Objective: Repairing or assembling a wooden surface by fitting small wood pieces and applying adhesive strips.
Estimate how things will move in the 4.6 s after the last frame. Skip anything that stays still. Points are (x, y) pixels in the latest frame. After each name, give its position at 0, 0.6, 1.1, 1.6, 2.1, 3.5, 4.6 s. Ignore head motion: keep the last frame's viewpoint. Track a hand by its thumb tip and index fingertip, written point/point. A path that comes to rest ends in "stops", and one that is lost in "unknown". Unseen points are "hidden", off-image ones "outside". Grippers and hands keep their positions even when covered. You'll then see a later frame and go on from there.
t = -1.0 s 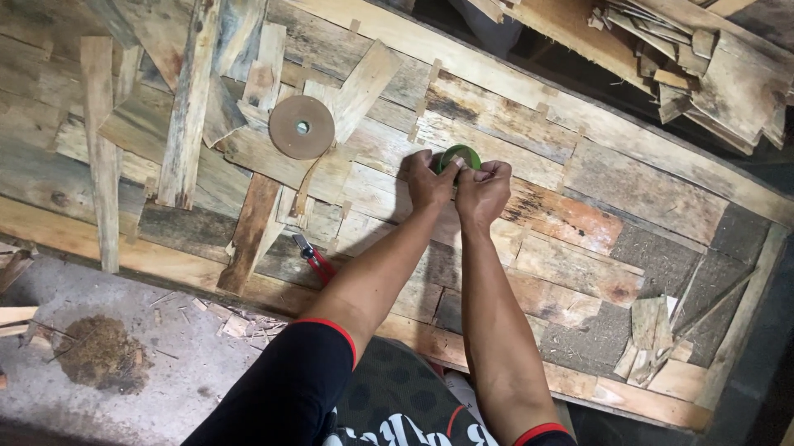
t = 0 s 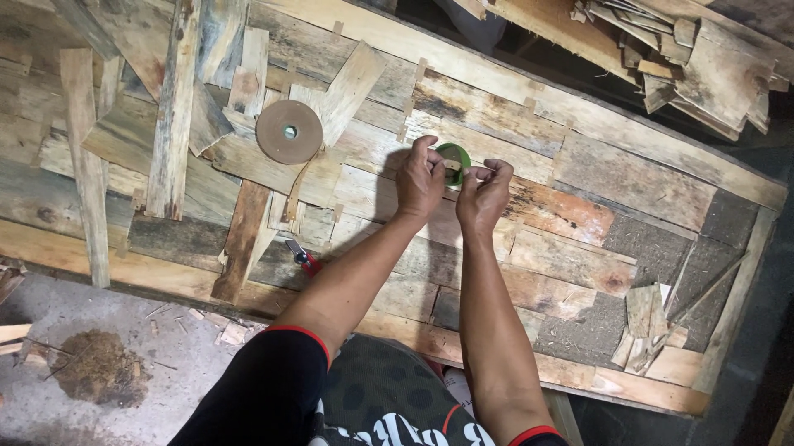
short brown paper tape strip: (452, 165) (450, 163) (445, 171) (408, 256) (399, 325) (440, 310) (438, 309)
left hand: (444, 164)/(435, 138) (442, 160)/(437, 141) (434, 169)/(424, 150) (405, 257)/(397, 242) (398, 326)/(396, 319) (434, 357)/(436, 332) (440, 355)/(437, 325)
right hand: (469, 170)/(486, 164) (453, 161)/(463, 163) (474, 170)/(474, 172) (421, 259)/(420, 260) (408, 326)/(409, 325) (446, 299)/(448, 305) (439, 300)/(446, 301)

